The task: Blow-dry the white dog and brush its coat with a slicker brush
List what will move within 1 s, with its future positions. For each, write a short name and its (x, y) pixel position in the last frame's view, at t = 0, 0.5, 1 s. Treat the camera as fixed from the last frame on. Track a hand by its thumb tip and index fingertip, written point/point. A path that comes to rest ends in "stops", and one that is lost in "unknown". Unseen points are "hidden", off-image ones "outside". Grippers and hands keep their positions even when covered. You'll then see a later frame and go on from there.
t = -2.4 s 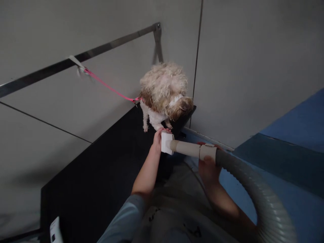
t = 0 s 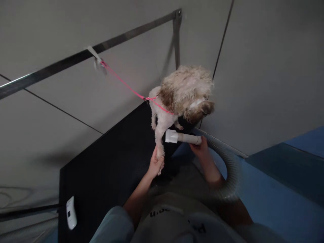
white dog: (171, 108) (166, 106) (165, 100)
left hand: (167, 156)/(157, 145) (163, 150)/(160, 143) (159, 135)/(167, 141)

